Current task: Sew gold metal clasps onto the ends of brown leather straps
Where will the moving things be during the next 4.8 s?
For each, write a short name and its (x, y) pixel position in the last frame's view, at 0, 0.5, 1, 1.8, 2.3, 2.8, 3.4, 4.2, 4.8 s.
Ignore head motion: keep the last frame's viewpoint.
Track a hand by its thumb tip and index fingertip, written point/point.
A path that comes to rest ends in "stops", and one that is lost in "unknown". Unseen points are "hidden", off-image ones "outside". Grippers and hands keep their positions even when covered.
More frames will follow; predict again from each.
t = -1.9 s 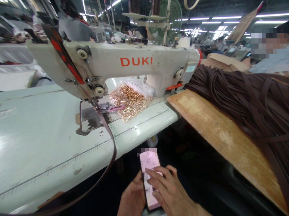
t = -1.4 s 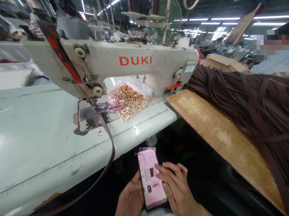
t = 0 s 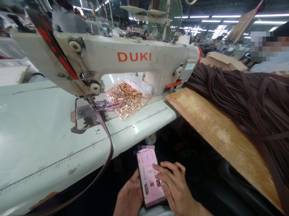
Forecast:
right hand: (163, 182)/(157, 179) (161, 187)/(155, 181) (159, 188)/(153, 182) (158, 188)/(153, 183) (158, 187)/(153, 184) (158, 187)/(153, 184) (159, 185)/(154, 183) (165, 181)/(157, 180) (166, 181)/(156, 171)

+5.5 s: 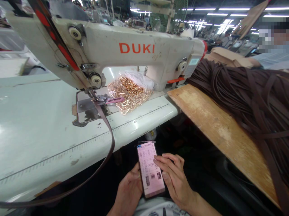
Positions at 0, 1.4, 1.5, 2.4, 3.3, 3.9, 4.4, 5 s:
right hand: (164, 172)/(156, 162) (166, 172)/(157, 165) (166, 172)/(157, 163) (162, 173)/(154, 161) (162, 174)/(154, 162) (159, 176)/(151, 164) (163, 176)/(154, 165) (164, 175)/(155, 164)

